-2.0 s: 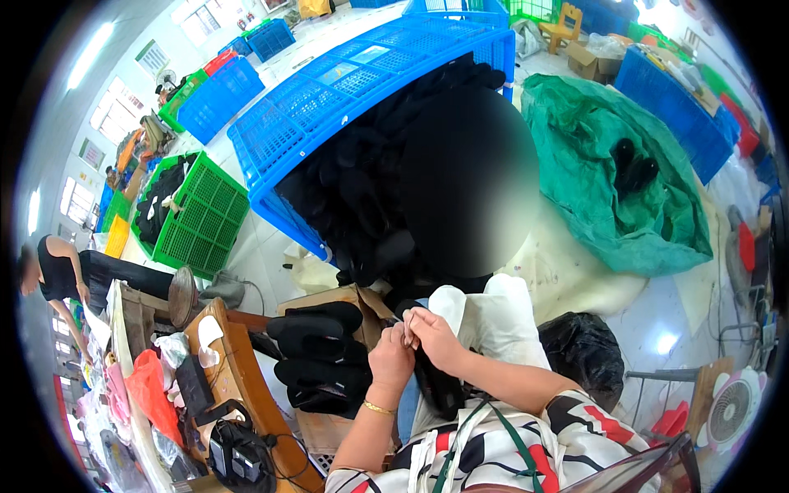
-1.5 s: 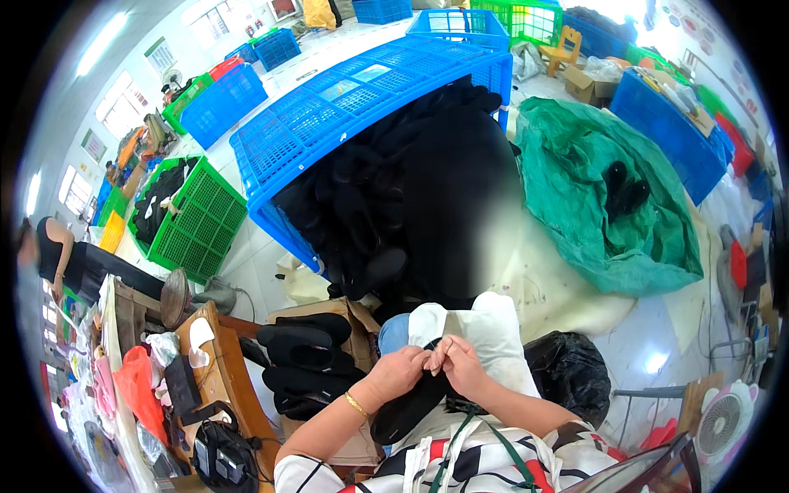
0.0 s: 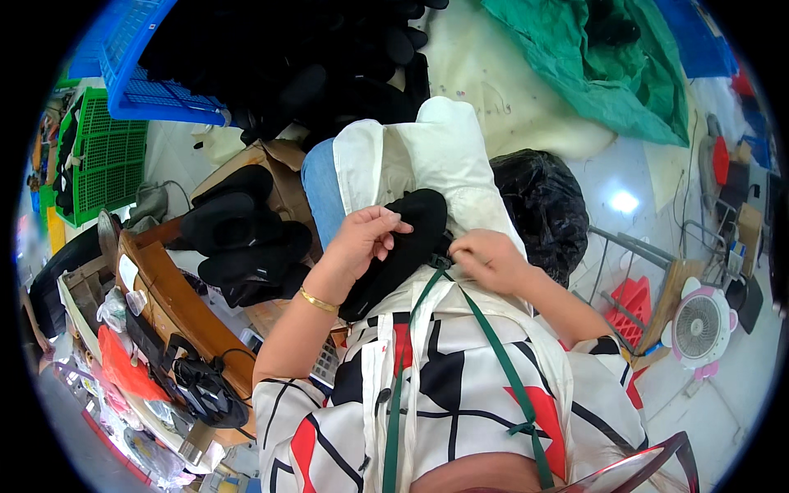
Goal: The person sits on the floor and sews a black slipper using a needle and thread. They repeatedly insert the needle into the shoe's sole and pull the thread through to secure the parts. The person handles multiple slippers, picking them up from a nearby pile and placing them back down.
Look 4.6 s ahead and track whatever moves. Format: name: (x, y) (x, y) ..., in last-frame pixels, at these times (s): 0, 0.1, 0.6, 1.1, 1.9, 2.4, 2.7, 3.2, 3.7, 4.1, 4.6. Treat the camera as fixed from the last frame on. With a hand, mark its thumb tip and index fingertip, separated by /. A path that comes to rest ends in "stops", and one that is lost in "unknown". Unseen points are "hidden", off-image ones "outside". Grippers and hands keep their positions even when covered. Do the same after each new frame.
sewing needle with black thread: (451, 250) (473, 236) (401, 223) (435, 224) (494, 217) (528, 360) (451, 282) (399, 221) (465, 207) (494, 197) (474, 209)
left hand: (398, 216)/(398, 224) (391, 214)/(393, 222) (393, 232)/(388, 236) (389, 220)/(390, 226) (402, 220)/(396, 210) (405, 218)/(385, 222) (400, 228)/(395, 233) (391, 221)/(391, 226) (394, 224)/(393, 232) (395, 229)/(393, 229) (401, 217)/(395, 218)
right hand: (458, 258)/(454, 251) (473, 250)/(466, 242) (417, 224)/(418, 223) (438, 220)/(435, 224) (497, 214)/(496, 219) (534, 363)/(513, 361) (463, 292)/(461, 291) (420, 226)/(417, 222) (475, 184)/(470, 189) (500, 182)/(497, 185) (479, 202)/(480, 205)

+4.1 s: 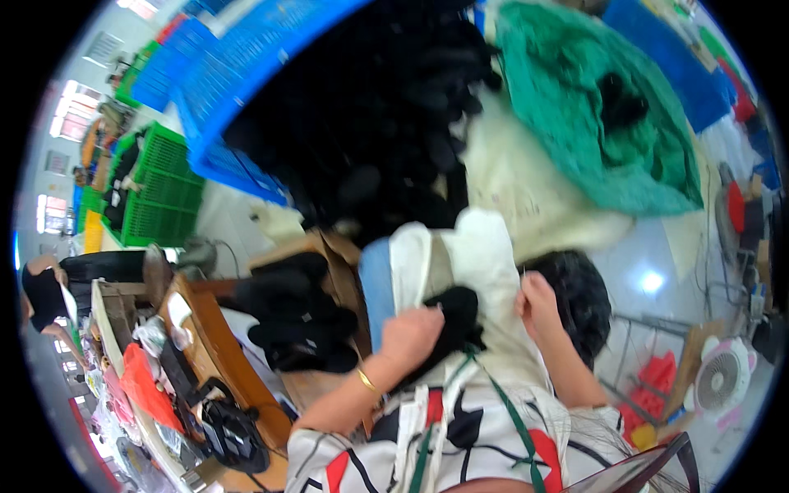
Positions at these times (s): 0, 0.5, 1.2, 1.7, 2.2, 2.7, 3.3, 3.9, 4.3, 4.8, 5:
sewing needle with black thread: (519, 293) (500, 303) (480, 296) (442, 324) hidden hidden hidden hidden hidden hidden hidden
small metal thread snips: hidden hidden hidden hidden (483, 343) (456, 314) (451, 303) hidden hidden hidden hidden
left hand: (435, 320)/(434, 319) (440, 309)/(435, 310) (441, 306)/(436, 305) (437, 303)/(431, 303) (441, 297)/(436, 299) (435, 298)/(432, 299) (437, 297)/(434, 298) (454, 297)/(451, 295) stops
right hand: (524, 280)/(522, 283) (504, 298)/(505, 300) (487, 306)/(487, 304) (446, 335)/(460, 329) (488, 350)/(490, 344) (457, 321)/(461, 309) (454, 310)/(462, 304) (482, 324)/(484, 308) (494, 285)/(493, 285) (529, 233)/(523, 236) (550, 202)/(549, 215)

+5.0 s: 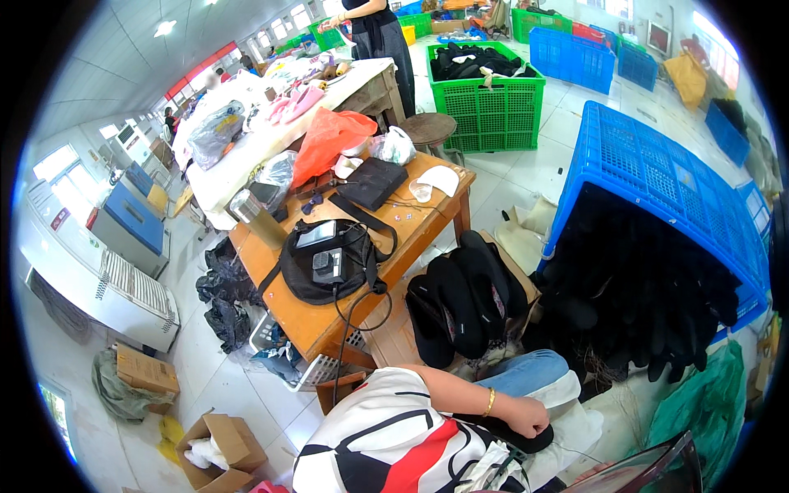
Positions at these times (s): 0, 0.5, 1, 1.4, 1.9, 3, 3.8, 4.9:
black slipper: (508, 430) (510, 431) (514, 435) (538, 402) (539, 408) hidden hidden hidden
left hand: (532, 435)/(532, 433) (532, 435)/(532, 434) (512, 438)/(515, 430) (524, 421)/(529, 417) (537, 417)/(539, 412) (547, 400)/(558, 388) (523, 391)/(521, 389) (519, 418)/(516, 415)
right hand: (614, 466)/(603, 470) (630, 478)/(620, 486) (612, 470)/(613, 466) (566, 425)/(558, 425) (562, 423)/(553, 427) (608, 467)/(608, 461) (551, 470)/(551, 475) (531, 471)/(533, 473)

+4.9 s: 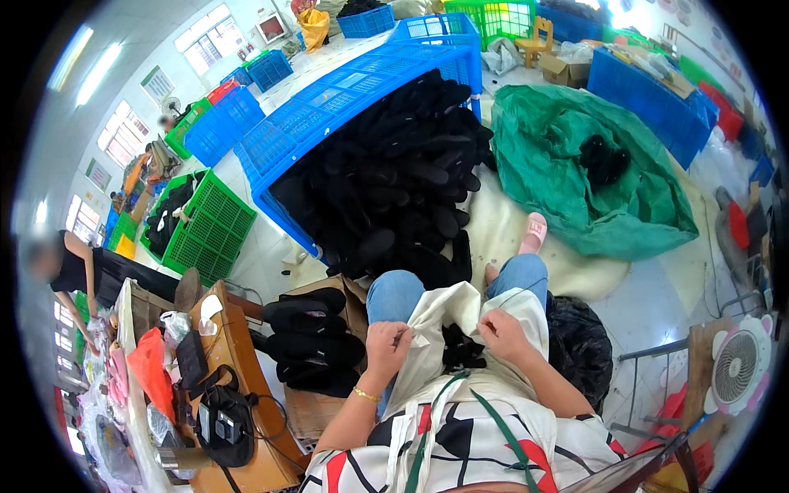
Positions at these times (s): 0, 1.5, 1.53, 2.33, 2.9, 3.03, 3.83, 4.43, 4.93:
sewing needle with black thread: hidden hidden hidden (427, 315) (422, 305) (418, 312) (427, 311) (446, 300) (430, 326)
left hand: (409, 331)/(404, 333) (371, 290)/(367, 284) (375, 290)/(371, 283) (406, 310)/(411, 310) (415, 309)/(425, 311) (414, 307)/(423, 307) (427, 324)/(428, 318) (422, 329)/(423, 317) (422, 336)/(424, 321)
right hand: (481, 328)/(485, 327) (490, 279)/(494, 276) (491, 278)/(495, 276) (431, 315)/(433, 311) (424, 316)/(426, 306) (422, 324)/(422, 316) (430, 308)/(435, 300) (447, 305)/(445, 297) (447, 323)/(438, 323)

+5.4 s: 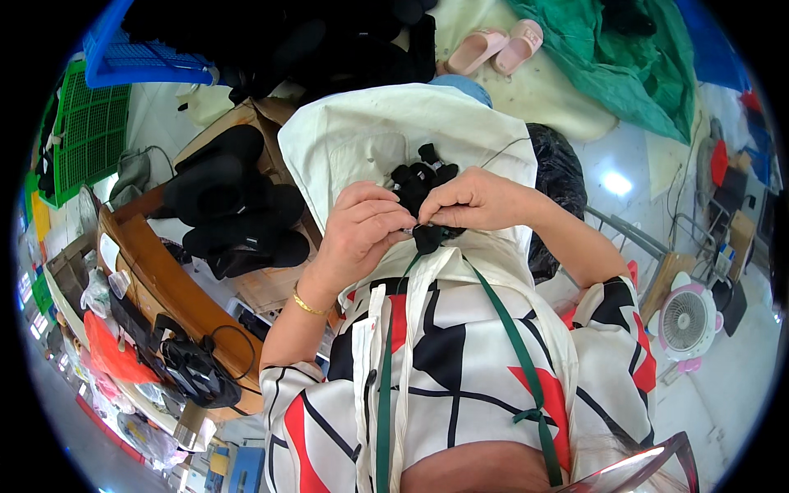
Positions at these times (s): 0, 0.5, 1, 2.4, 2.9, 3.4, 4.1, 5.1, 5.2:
sewing needle with black thread: (417, 224) (420, 229) (422, 228) (417, 228) (416, 230) (415, 228) (414, 226) (576, 94) (571, 80)
left hand: (405, 235)/(411, 220) (408, 243)/(412, 227) (410, 241)/(412, 227) (392, 246)/(391, 247) (402, 240)/(407, 230) (415, 244)/(412, 230) (410, 238)/(409, 225) (402, 217)/(395, 210) (400, 213)/(393, 208)
right hand: (439, 223)/(424, 221) (442, 232)/(429, 230) (434, 234)/(435, 231) (448, 226)/(430, 224) (438, 229)/(424, 228) (430, 232)/(424, 231) (420, 221)/(406, 200) (594, 82)/(583, 83) (591, 80)/(578, 75)

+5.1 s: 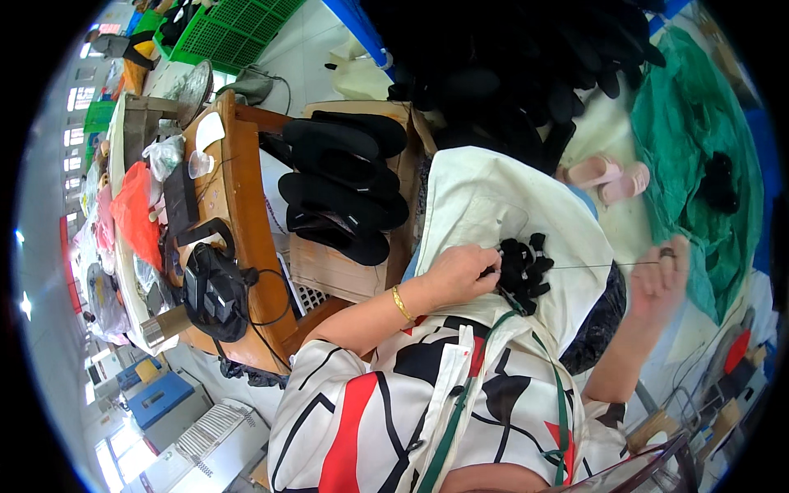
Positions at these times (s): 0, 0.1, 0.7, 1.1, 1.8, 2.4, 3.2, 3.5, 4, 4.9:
black slipper: (335, 153) (335, 153) (335, 153) (350, 157) (464, 232) stops
sewing needle with black thread: (667, 253) (668, 242) (524, 242) (521, 242) (520, 236) (536, 235) (493, 235) (493, 235) (491, 237) (490, 227)
left hand: (496, 278)/(494, 270) (497, 275)/(494, 267) (359, 148)/(353, 146) (337, 137)/(341, 137) (493, 263)/(486, 244) (467, 226)/(473, 236) (476, 229)/(481, 228) (479, 229)/(478, 225) (481, 233)/(483, 228) (491, 240)/(498, 243)
right hand: (681, 250)/(675, 248) (680, 247)/(674, 240) (521, 250)/(523, 246) (520, 251)/(523, 250) (519, 238)/(518, 241) (539, 248)/(535, 236) (504, 246)/(502, 241) (504, 249)/(502, 243) (499, 247)/(499, 246) (503, 236)/(505, 229)

